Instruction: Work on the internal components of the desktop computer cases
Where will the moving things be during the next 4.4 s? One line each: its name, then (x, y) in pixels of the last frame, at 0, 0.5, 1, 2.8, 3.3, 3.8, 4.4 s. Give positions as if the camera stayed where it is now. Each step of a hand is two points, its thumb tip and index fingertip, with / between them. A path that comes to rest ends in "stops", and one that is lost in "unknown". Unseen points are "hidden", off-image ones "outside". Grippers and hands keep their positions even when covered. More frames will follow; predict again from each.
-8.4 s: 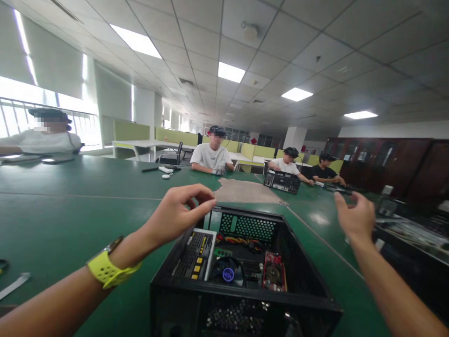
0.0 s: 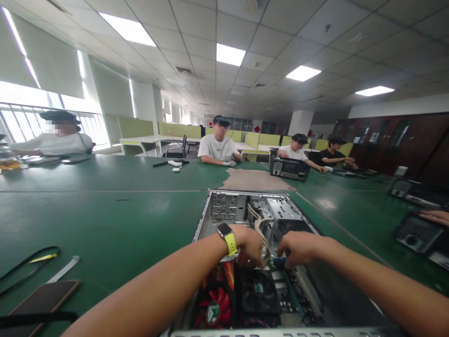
black computer case with blue fan: hidden hidden hidden (332, 255) (332, 244) (283, 280) (267, 298)
left hand: (262, 277)/(254, 274) (260, 264)/(255, 259) (252, 274)/(250, 268) (285, 248)/(283, 225) (314, 250)/(296, 233) (312, 288)/(294, 279) (281, 275)/(270, 277)
right hand: (290, 266)/(280, 259) (276, 265)/(274, 262) (271, 256)/(268, 254) unknown

